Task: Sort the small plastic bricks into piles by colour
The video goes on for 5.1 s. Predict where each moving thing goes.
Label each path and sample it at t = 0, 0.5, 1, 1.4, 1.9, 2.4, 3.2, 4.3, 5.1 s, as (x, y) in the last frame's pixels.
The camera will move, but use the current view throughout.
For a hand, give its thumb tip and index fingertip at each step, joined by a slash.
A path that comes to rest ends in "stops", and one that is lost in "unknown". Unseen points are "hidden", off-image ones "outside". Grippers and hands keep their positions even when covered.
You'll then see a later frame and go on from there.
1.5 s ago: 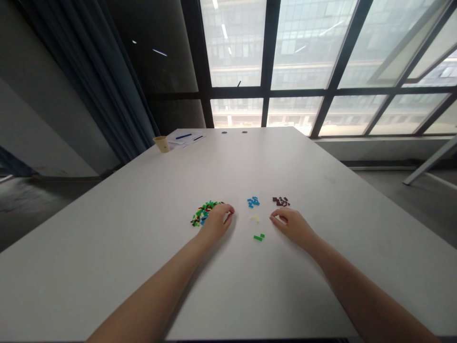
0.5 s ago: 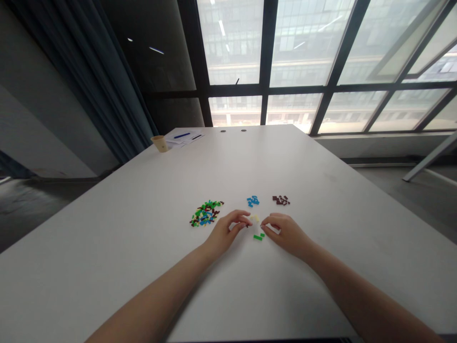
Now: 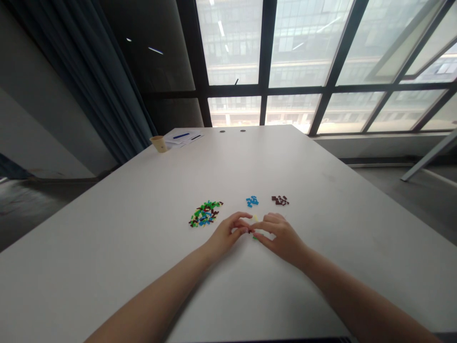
small brown brick: (249, 231) (253, 230) (289, 201) hidden hidden hidden hidden hidden hidden
small brown brick: hidden hidden hidden hidden hidden hidden hidden (240, 218) (251, 231)
left hand: (249, 229)/(252, 219) (251, 230)/(253, 219) (250, 231)/(253, 221) (233, 212)/(236, 210) (221, 208)/(226, 201) (219, 207)/(221, 209) (215, 206)/(218, 207) (241, 219)/(238, 215) (252, 231)/(247, 218)
right hand: (255, 234)/(251, 231) (256, 230)/(255, 232) (292, 200)/(291, 201) (298, 193)/(297, 202) (276, 216)/(288, 225) (275, 216)/(288, 225) (275, 217)/(288, 226) (274, 220)/(285, 229) (256, 239)/(251, 235)

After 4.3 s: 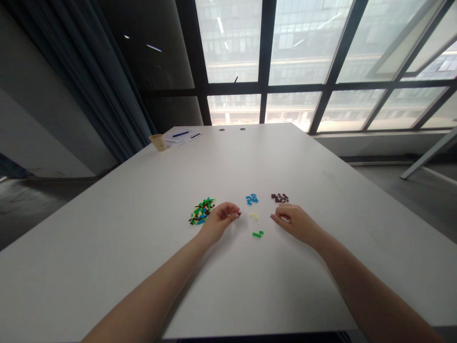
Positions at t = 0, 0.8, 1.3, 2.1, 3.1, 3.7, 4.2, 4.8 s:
small brown brick: (239, 214) (249, 227) (252, 229) (289, 199) hidden hidden hidden hidden
small cream brick: hidden hidden hidden hidden hidden (239, 212) (244, 217) (246, 220)
left hand: (240, 215)/(238, 212) (251, 226)/(246, 214) (253, 230)/(248, 218) (247, 225)/(244, 215) (216, 205)/(220, 206) (241, 213)/(237, 211) (245, 217)/(242, 217) (246, 220)/(246, 216)
right hand: (272, 216)/(284, 225) (254, 234)/(250, 230) (255, 232)/(252, 233) (293, 200)/(291, 200) (269, 220)/(282, 227) (268, 221)/(280, 228) (268, 221)/(280, 229) (262, 223)/(260, 222)

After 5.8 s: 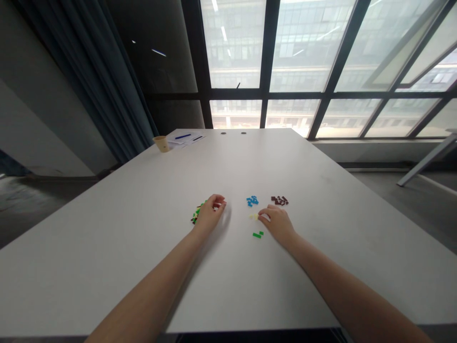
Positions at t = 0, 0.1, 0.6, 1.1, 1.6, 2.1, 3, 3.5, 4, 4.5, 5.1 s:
small cream brick: hidden hidden hidden hidden hidden (232, 205) (245, 221) (249, 222) (255, 215) (260, 217) hidden
left hand: (226, 203)/(224, 201) (224, 202)/(223, 201) (211, 201)/(215, 197) (215, 202)/(216, 203) (215, 199)/(217, 200) (231, 206)/(232, 205) (245, 219)/(245, 217) (248, 221)/(249, 218) (242, 214)/(242, 212) (234, 207)/(233, 206) (217, 213)/(217, 215)
right hand: (260, 216)/(259, 217) (261, 215)/(259, 216) (269, 214)/(266, 216) (269, 212)/(267, 214) (270, 212)/(267, 215) (270, 214)/(266, 215) (267, 215)/(262, 215) (253, 225)/(251, 220) (258, 216)/(256, 215) (263, 216)/(262, 217) (275, 209)/(277, 215)

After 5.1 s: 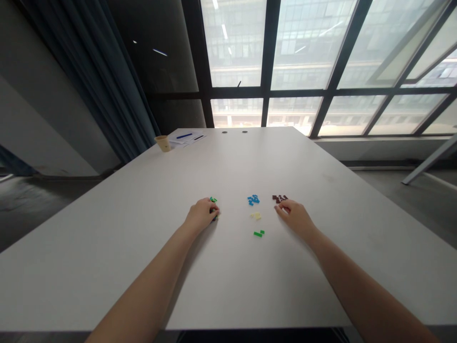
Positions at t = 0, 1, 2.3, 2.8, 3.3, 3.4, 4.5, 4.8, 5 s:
small cream brick: hidden hidden (249, 224) (251, 226) (261, 217) (261, 215) hidden hidden hidden
left hand: (219, 211)/(219, 213) (225, 222)/(223, 222) (249, 223)/(250, 220) (253, 225)/(254, 221) (242, 211)/(241, 210) (237, 208)/(235, 206) (218, 215)/(220, 215) (222, 208)/(225, 208) (234, 209)/(237, 206)
right hand: (277, 207)/(279, 213) (276, 208)/(280, 216) (273, 208)/(273, 213) (255, 228)/(253, 228) (264, 215)/(263, 218) (264, 213)/(263, 216) (280, 205)/(279, 209) stops

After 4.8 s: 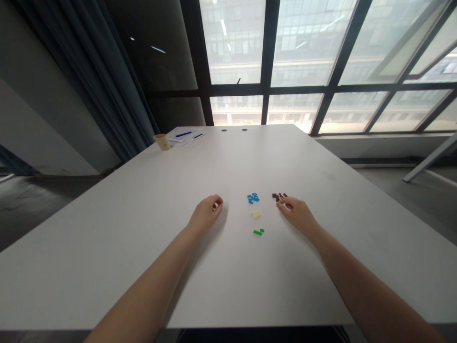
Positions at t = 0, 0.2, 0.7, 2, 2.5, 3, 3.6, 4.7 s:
small cream brick: hidden (234, 205) (248, 219) (252, 227) (263, 216) (261, 217) (261, 217) hidden
left hand: (222, 206)/(225, 206) (233, 207)/(236, 205) (246, 219)/(244, 211) (252, 224)/(250, 214) (234, 207)/(234, 199) (219, 203)/(225, 194) (214, 213)/(215, 214) (218, 209)/(220, 211)
right hand: (279, 204)/(278, 208) (278, 204)/(277, 209) (277, 206)/(275, 210) (255, 228)/(252, 228) (265, 216)/(265, 216) (271, 210)/(268, 210) (280, 204)/(277, 204) (283, 201)/(280, 202)

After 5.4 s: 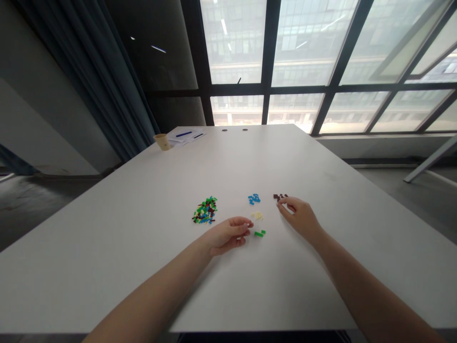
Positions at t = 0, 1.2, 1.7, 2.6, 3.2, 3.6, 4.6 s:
small brown brick: (251, 226) (281, 204) (290, 209) (292, 201) (291, 201) hidden hidden
tiny plastic brick: hidden hidden hidden hidden hidden (242, 218) (252, 226)
left hand: (249, 227)/(248, 224) (250, 227)/(251, 220) (245, 221)/(246, 220) (215, 212)/(214, 213) (214, 207)/(216, 209) (243, 219)/(242, 219) (253, 227)/(253, 228)
right hand: (281, 205)/(277, 206) (284, 205)/(280, 206) (291, 211)/(290, 212) (293, 201)/(296, 208) (292, 201)/(295, 209) (289, 202)/(292, 209) (261, 230)/(257, 228)

